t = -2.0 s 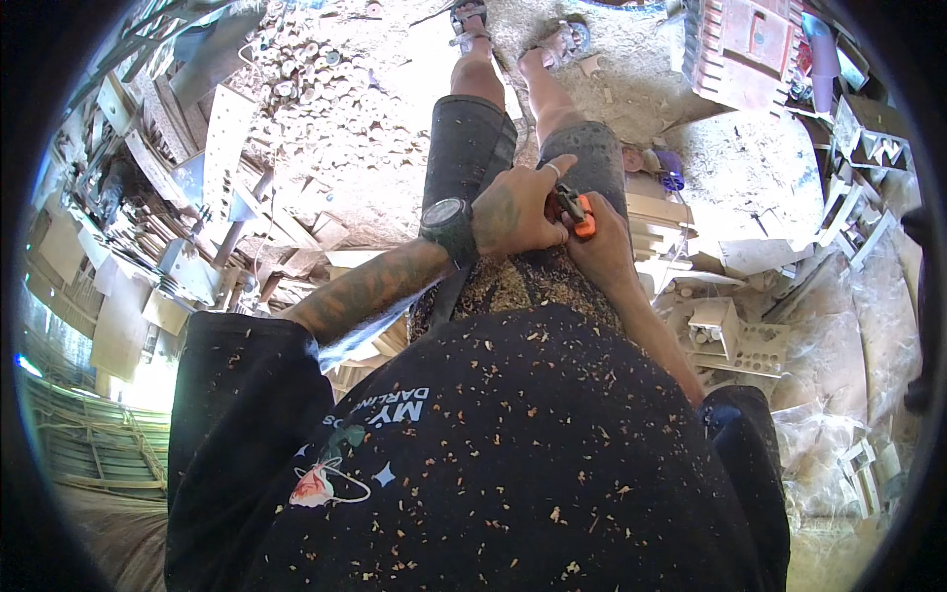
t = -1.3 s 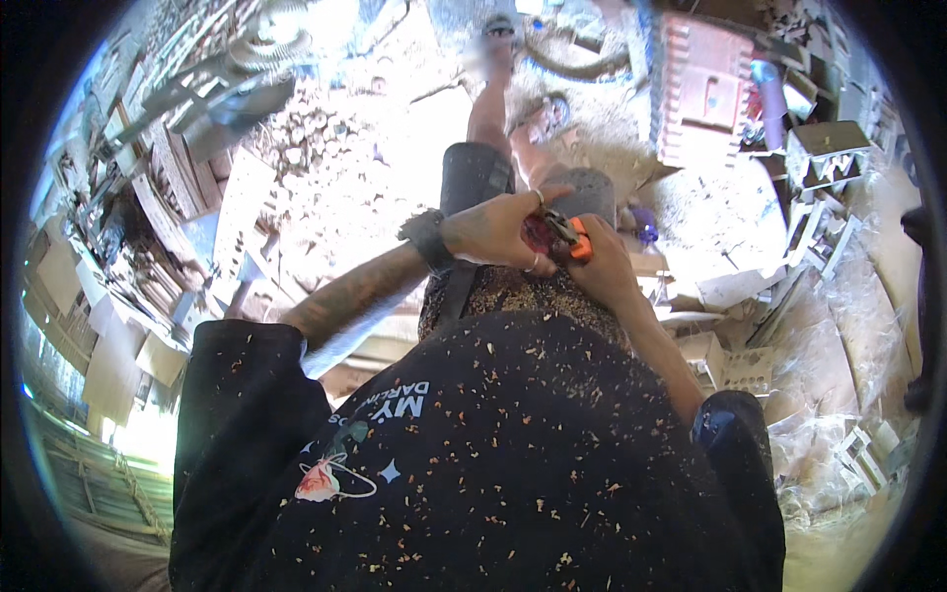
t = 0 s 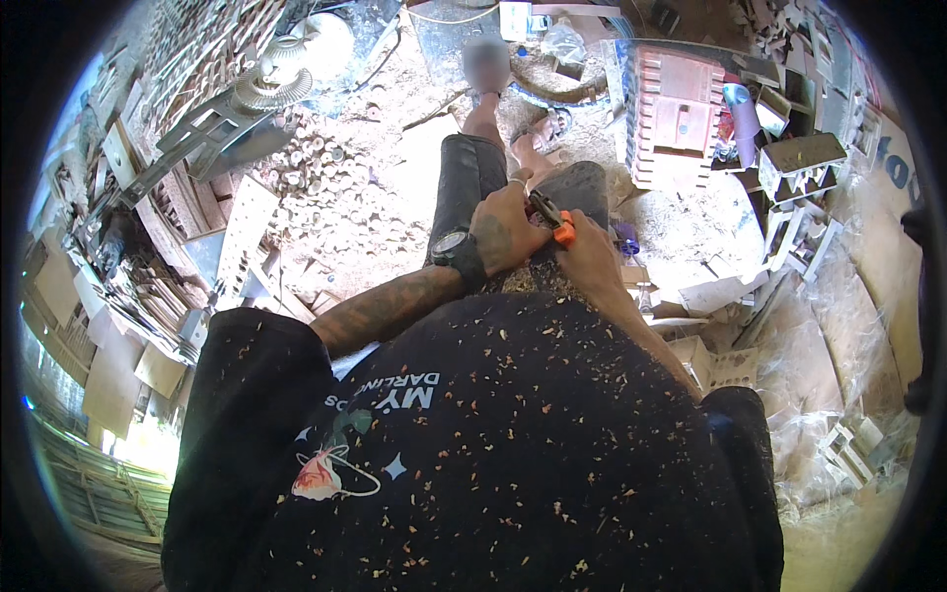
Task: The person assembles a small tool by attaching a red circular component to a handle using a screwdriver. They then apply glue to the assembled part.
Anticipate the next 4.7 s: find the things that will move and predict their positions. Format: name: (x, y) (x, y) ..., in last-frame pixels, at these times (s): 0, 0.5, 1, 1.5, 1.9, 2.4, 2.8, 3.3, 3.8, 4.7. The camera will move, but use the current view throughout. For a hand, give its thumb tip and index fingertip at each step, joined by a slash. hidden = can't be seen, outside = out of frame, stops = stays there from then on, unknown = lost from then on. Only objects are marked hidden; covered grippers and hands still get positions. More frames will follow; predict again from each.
orange-handled pliers: (561, 228) (580, 219) (554, 188) (572, 201) (591, 205) (608, 250) (623, 304) (672, 368) (671, 374) (676, 224)
red toothed hole saw: (528, 212) (528, 213) (523, 174) (528, 188) (540, 180) (554, 233) (583, 374) (621, 462) (625, 477) hidden
red metal arbor shaft: (533, 226) (546, 206) (533, 167) (544, 169) (556, 172) (570, 223) (590, 323) (635, 404) (640, 412) hidden
left hand: (544, 225)/(526, 170) (541, 254)/(582, 178) (535, 182)/(523, 121) (547, 212)/(528, 121) (560, 218)/(538, 173) (563, 285)/(559, 263) (570, 372)/(608, 360) (568, 487)/(639, 453) (573, 498)/(641, 468) unknown
right hand: (559, 245)/(566, 222) (569, 225)/(579, 198) (547, 205)/(562, 186) (551, 221)/(563, 198) (585, 225)/(591, 204) (610, 276)/(612, 247) (605, 326)/(598, 302) (647, 380)/(639, 348) (646, 390)/(640, 358) (657, 239)/(649, 219)

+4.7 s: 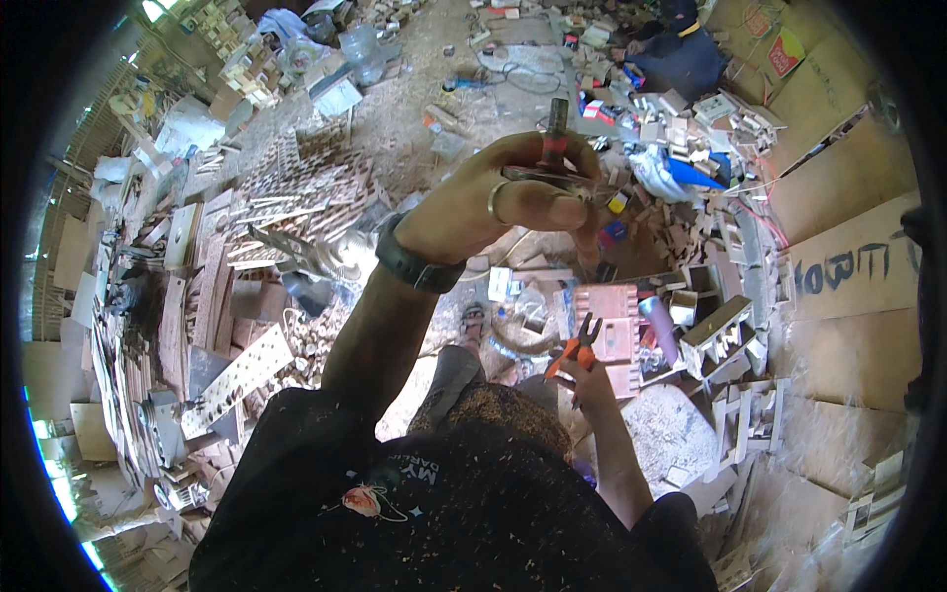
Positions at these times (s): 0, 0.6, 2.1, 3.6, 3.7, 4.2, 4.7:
orange-handled pliers: (577, 349) (589, 350) (511, 251) (530, 6) outside outside outside
red toothed hole saw: (549, 178) (583, 196) hidden outside outside outside outside
red metal arbor shaft: (555, 135) (596, 151) hidden outside outside outside outside
left hand: (582, 219)/(597, 170) (606, 228)/(557, 174) (496, 233)/(493, 228) outside outside outside outside
right hand: (564, 359)/(561, 355) (572, 359)/(573, 350) (494, 256)/(504, 261) (523, 8)/(525, 7) (516, 2)/outside outside outside

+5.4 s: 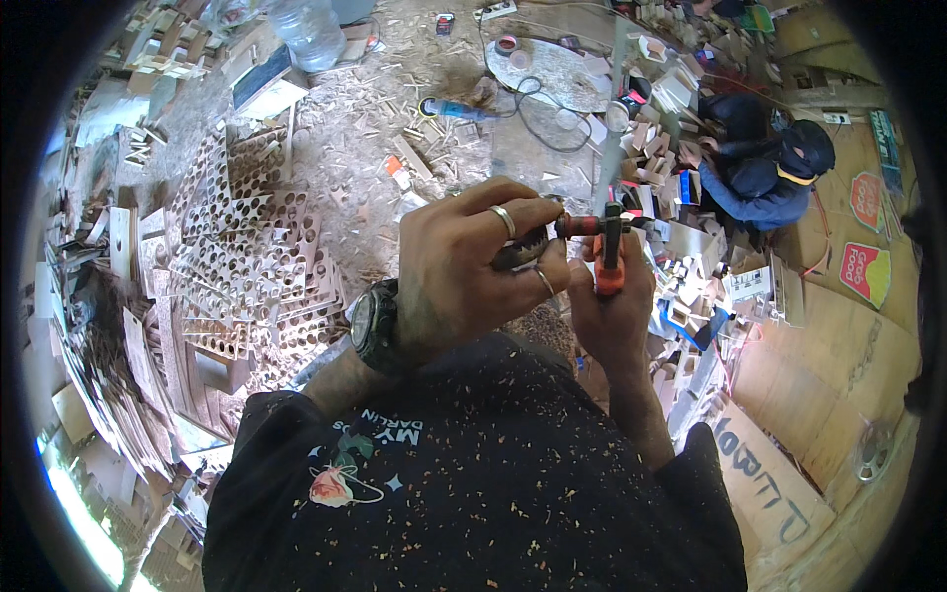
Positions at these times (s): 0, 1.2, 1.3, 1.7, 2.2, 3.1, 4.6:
orange-handled pliers: (610, 263) (645, 265) (646, 268) (653, 273) (651, 268) (634, 207) (706, 190)
red toothed hole saw: (527, 244) (521, 227) (519, 228) (519, 225) (480, 224) (441, 247) (524, 155)
red metal arbor shaft: (592, 225) (649, 230) (650, 231) (655, 241) (652, 238) (624, 174) (706, 166)
left hand: (541, 247)/(549, 211) (487, 152)/(568, 169) (491, 153)/(570, 170) (492, 148)/(563, 169) (490, 211)/(492, 203) (435, 245)/(443, 240) (517, 159)/(531, 155)
right hand: (580, 264)/(593, 240) (595, 269)/(607, 231) (595, 270)/(608, 235) (600, 271)/(614, 238) (608, 269)/(619, 239) (607, 212)/(616, 202) (693, 179)/(698, 177)

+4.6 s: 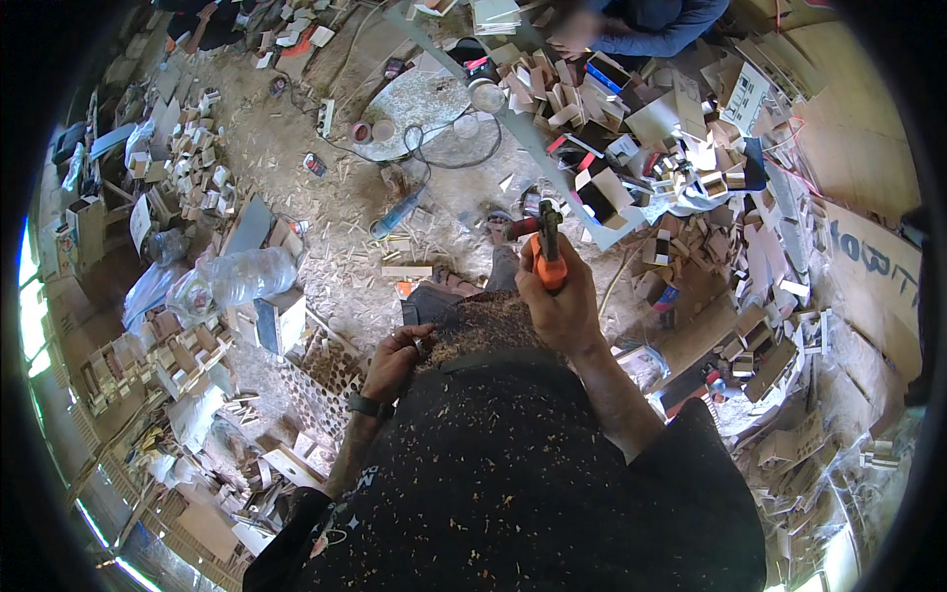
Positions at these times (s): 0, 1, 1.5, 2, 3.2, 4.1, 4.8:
orange-handled pliers: (549, 258) (416, 267) (396, 301) (430, 396) (478, 509) stops
red toothed hole saw: (423, 342) (346, 298) (325, 359) (384, 454) (473, 541) (479, 539) (470, 552)
red metal arbor shaft: (527, 226) (380, 259) (346, 321) (388, 419) (467, 525) (473, 524) (463, 533)
left hand: (423, 350)/(427, 335) (330, 320)/(338, 300) (350, 374)/(332, 363) (407, 466)/(357, 446) (453, 552)/(476, 530) (456, 548)/(481, 526) (492, 544)/(452, 559)
right hand: (523, 272)/(527, 259) (415, 285)/(407, 267) (398, 320)/(386, 299) (451, 420)/(432, 407) (492, 510)/(470, 513) (490, 509)/(469, 513) (485, 517)/(471, 517)

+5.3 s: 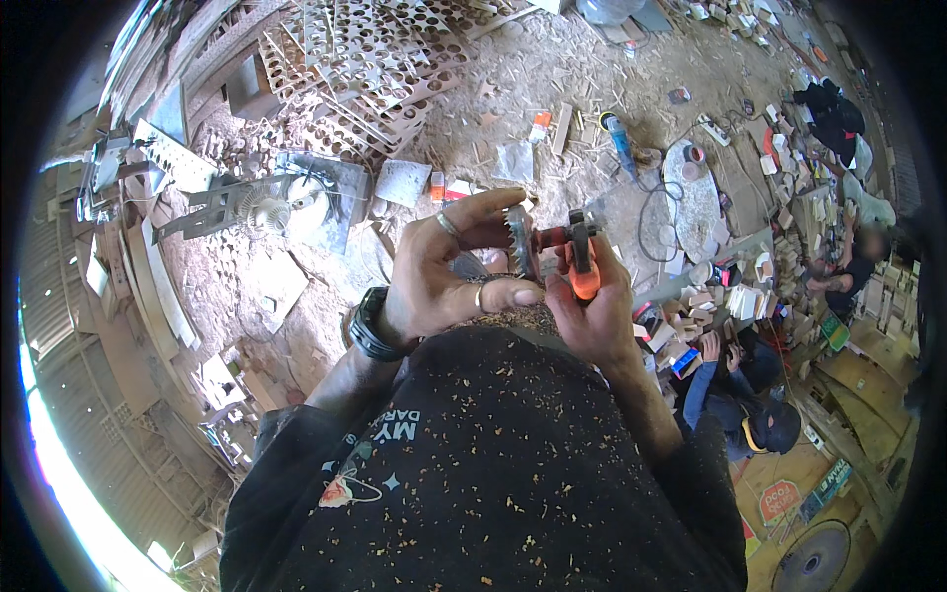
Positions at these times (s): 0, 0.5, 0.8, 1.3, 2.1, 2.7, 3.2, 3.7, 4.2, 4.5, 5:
orange-handled pliers: (583, 266) (580, 272) (573, 269) (571, 275) (553, 288) (544, 255) (527, 287) (525, 287) (527, 277) (524, 270) (545, 266)
red toothed hole saw: (521, 244) (523, 252) (522, 252) (514, 254) (492, 293) (502, 245) (487, 299) (490, 292) (491, 274) (486, 263) (492, 266)
red metal arbor shaft: (556, 237) (556, 243) (551, 237) (544, 251) (519, 285) (516, 238) (501, 284) (501, 277) (503, 262) (499, 255) (510, 255)
left hand: (531, 306)/(513, 196) (536, 303)/(517, 203) (540, 313)/(514, 191) (525, 282)/(531, 262) (487, 350)/(523, 292) (518, 259)/(498, 230) (487, 331)/(531, 265) (497, 316)/(499, 275) (502, 303)/(513, 250) (499, 296)/(517, 242) (502, 293)/(535, 240)
right hand: (551, 279)/(560, 247) (551, 289)/(558, 256) (545, 288)/(550, 259) (549, 283)/(552, 252) (544, 304)/(546, 271) (538, 271)/(543, 252) (520, 295)/(520, 271) (517, 298)/(522, 277) (517, 292)/(523, 271) (517, 294)/(515, 255) (538, 282)/(530, 252)

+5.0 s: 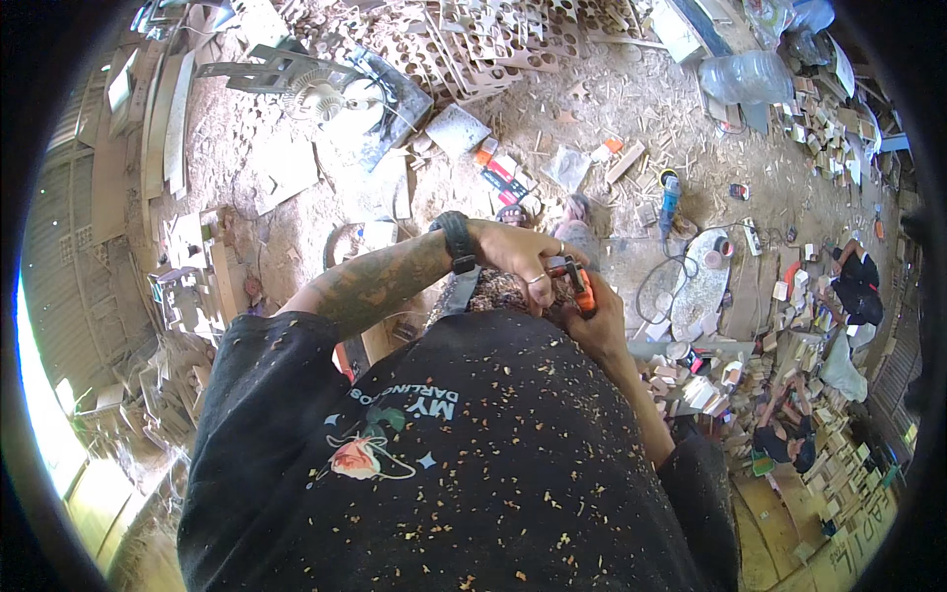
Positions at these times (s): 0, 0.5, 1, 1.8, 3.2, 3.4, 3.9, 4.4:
orange-handled pliers: (582, 292) (636, 237) (646, 201) (632, 206) (645, 210) (648, 214) (648, 220) (652, 224)
red toothed hole saw: (543, 271) (610, 224) (622, 184) (606, 208) (623, 211) (623, 208) (627, 224) (632, 227)
red metal arbor shaft: (559, 268) (616, 221) (625, 183) (609, 203) (623, 205) (627, 208) (629, 219) (633, 223)
left hand: (545, 303)/(588, 266) (618, 249)/(638, 205) (644, 202)/(618, 161) (629, 229)/(611, 180) (639, 233)/(631, 179) (652, 232)/(655, 186) (645, 238)/(627, 201) (651, 240)/(632, 207)
right hand: (569, 303)/(574, 273) (629, 246)/(620, 222) (648, 219)/(636, 198) (631, 222)/(619, 199) (644, 229)/(629, 214) (648, 234)/(633, 221) stops

